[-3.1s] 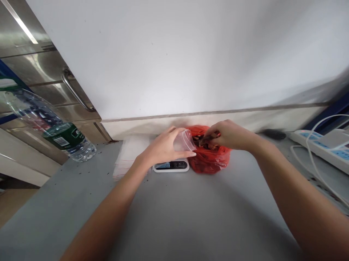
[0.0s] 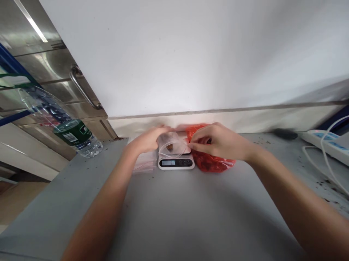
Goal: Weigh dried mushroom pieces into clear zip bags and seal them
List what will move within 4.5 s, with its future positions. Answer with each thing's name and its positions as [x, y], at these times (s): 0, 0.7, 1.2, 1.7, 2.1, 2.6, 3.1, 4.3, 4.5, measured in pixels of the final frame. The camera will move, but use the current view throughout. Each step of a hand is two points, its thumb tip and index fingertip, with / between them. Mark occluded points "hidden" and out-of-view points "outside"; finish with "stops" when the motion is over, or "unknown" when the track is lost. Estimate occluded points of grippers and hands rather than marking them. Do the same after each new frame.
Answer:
clear zip bag: [172, 144] [172, 145] [172, 145] [177, 144] [175, 144] [176, 146] [177, 147] [182, 149] [184, 149]
dark dried mushroom piece: hidden hidden hidden hidden hidden hidden [203, 141] [207, 140] [194, 139]
left hand: [158, 141]/[175, 133] [161, 129]/[173, 126] [161, 128]/[170, 128] [159, 128]/[167, 129] [159, 141]/[173, 138] [154, 142]/[171, 137] [154, 139]/[169, 134] [171, 147]/[169, 133] [173, 150]/[174, 131]
right hand: [188, 145]/[206, 153] [192, 140]/[210, 148] [195, 141]/[199, 149] [191, 142]/[183, 146] [187, 147]/[186, 156] [200, 157]/[203, 165] [205, 144]/[206, 147] [215, 147]/[219, 151] [207, 158]/[223, 163]

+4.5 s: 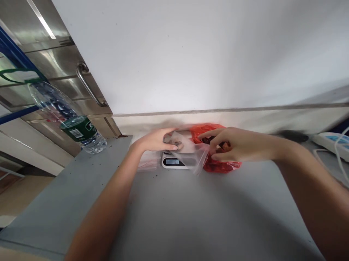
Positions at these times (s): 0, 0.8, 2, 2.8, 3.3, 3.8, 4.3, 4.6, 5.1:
clear zip bag: [189, 149] [181, 145] [184, 134] [184, 143] [179, 142] [179, 142] [179, 142] [179, 142] [181, 134]
pale dried mushroom pieces: [178, 144] [181, 149] [178, 134] [190, 141] [180, 139] stops
dark dried mushroom piece: [201, 139] [164, 135] [166, 136] [183, 141] [174, 136] stops
left hand: [178, 149]/[179, 129] [171, 143]/[173, 129] [172, 129]/[174, 126] [168, 125]/[168, 124] [164, 122]/[165, 123] [170, 124]/[170, 123] [174, 128]/[174, 126] [180, 138]/[179, 132] [171, 131]/[175, 128]
right hand: [215, 158]/[231, 163] [219, 141]/[211, 140] [220, 125]/[227, 127] [194, 138]/[204, 143] [202, 138]/[206, 144] [232, 134]/[229, 134] [235, 139]/[235, 139] [227, 141]/[225, 138] [214, 136]/[206, 131]

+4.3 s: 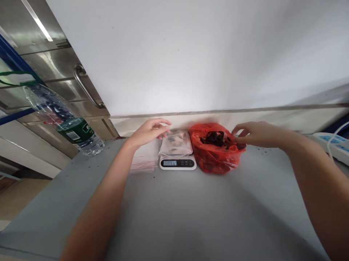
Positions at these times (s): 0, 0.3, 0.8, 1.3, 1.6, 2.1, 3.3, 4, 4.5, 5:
clear zip bag: [176, 144] [176, 144] [178, 135] [184, 149] [193, 152] [200, 146] [191, 152] [193, 154] [192, 158] [195, 155]
pale dried mushroom pieces: [177, 140] [177, 140] [178, 139] [193, 161] [198, 171] [208, 164] [196, 165] [196, 169] [197, 173] [199, 172]
dark dried mushroom piece: [171, 137] [171, 137] [172, 136] [182, 160] [186, 166] [195, 160] [188, 162] [187, 164] [188, 169] [191, 167]
left hand: [171, 129]/[171, 127] [177, 140]/[176, 133] [167, 133]/[172, 129] [175, 125]/[175, 123] [175, 130]/[174, 123] [179, 126]/[176, 132] [189, 135]/[189, 143] [193, 136]/[189, 144] [192, 139]/[188, 147] [190, 132]/[188, 140]
right hand: [231, 140]/[232, 140] [224, 142]/[221, 138] [210, 137]/[202, 132] [190, 136]/[197, 140] [198, 131]/[210, 131] [209, 128]/[226, 126] [191, 137]/[191, 143] [189, 139]/[190, 143] [188, 143]/[188, 147] [188, 141]/[196, 144]

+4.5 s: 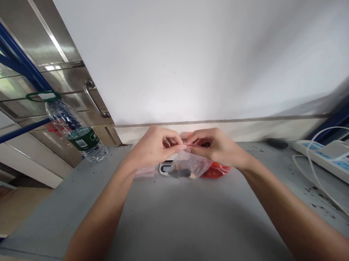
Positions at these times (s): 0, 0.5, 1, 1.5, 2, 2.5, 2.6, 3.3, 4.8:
clear zip bag: [188, 162] [190, 160] [184, 165] [186, 156] [183, 153] [184, 153] [185, 153] [182, 153] [204, 152]
pale dried mushroom pieces: [192, 175] [194, 174] [188, 179] [188, 171] [187, 168] [188, 165] [190, 165] [186, 166] [192, 167]
dark dried mushroom piece: [185, 173] [187, 170] [182, 176] [182, 168] [181, 166] [183, 164] [185, 164] [180, 164] [198, 160]
left hand: [187, 146]/[185, 153] [186, 141]/[184, 147] [185, 143]/[172, 152] [178, 139]/[170, 149] [177, 137]/[165, 147] [178, 139]/[170, 148] [182, 143]/[175, 150] [173, 139]/[167, 151] [183, 158]/[179, 159]
right hand: [184, 150]/[185, 153] [184, 148]/[191, 151] [182, 151]/[187, 154] [184, 150]/[192, 151] [188, 144]/[195, 150] [192, 142]/[199, 148] [193, 143]/[200, 147] [194, 142]/[201, 147] [207, 162]/[190, 148]

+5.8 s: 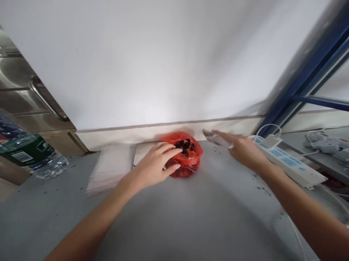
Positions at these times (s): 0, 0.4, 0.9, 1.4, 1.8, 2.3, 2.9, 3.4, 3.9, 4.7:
clear zip bag: [218, 139] [215, 157] [212, 154] stops
clear zip bag: hidden hidden [114, 168] [114, 168] [113, 167] [112, 150] [141, 141] [149, 154] [152, 154] [151, 150]
left hand: [178, 164]/[181, 152] [180, 172]/[183, 168] [139, 161]/[137, 167] [119, 177]/[113, 167] [121, 172]/[113, 166] [113, 161]/[110, 154] [143, 150]/[143, 144] [153, 149]/[149, 148] [157, 154]/[154, 150] [148, 149]/[147, 143]
right hand: [219, 143]/[206, 134] [207, 160]/[201, 150] [181, 142]/[176, 142] [150, 152]/[148, 154] [153, 154]/[152, 159] [156, 152]/[160, 160] [146, 148]/[158, 143] [145, 152]/[162, 144] [148, 150]/[160, 143] [165, 144]/[159, 148]

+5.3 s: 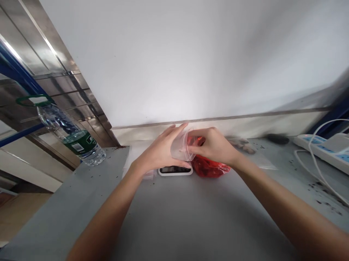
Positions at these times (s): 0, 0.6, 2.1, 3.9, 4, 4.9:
clear zip bag: [182, 146] [186, 149] [188, 149] [169, 132] [171, 132] [189, 147]
dark dried mushroom piece: hidden hidden [203, 148] [173, 144] [173, 146] hidden
dark dried mushroom piece: hidden hidden hidden hidden [202, 147] [217, 134]
left hand: [193, 166]/[189, 123] [192, 168]/[188, 136] [199, 163]/[191, 141] [180, 122]/[175, 119] [183, 124]/[174, 118] [199, 159]/[196, 144]
right hand: [182, 147]/[182, 146] [194, 148]/[195, 155] [211, 154]/[212, 153] unknown

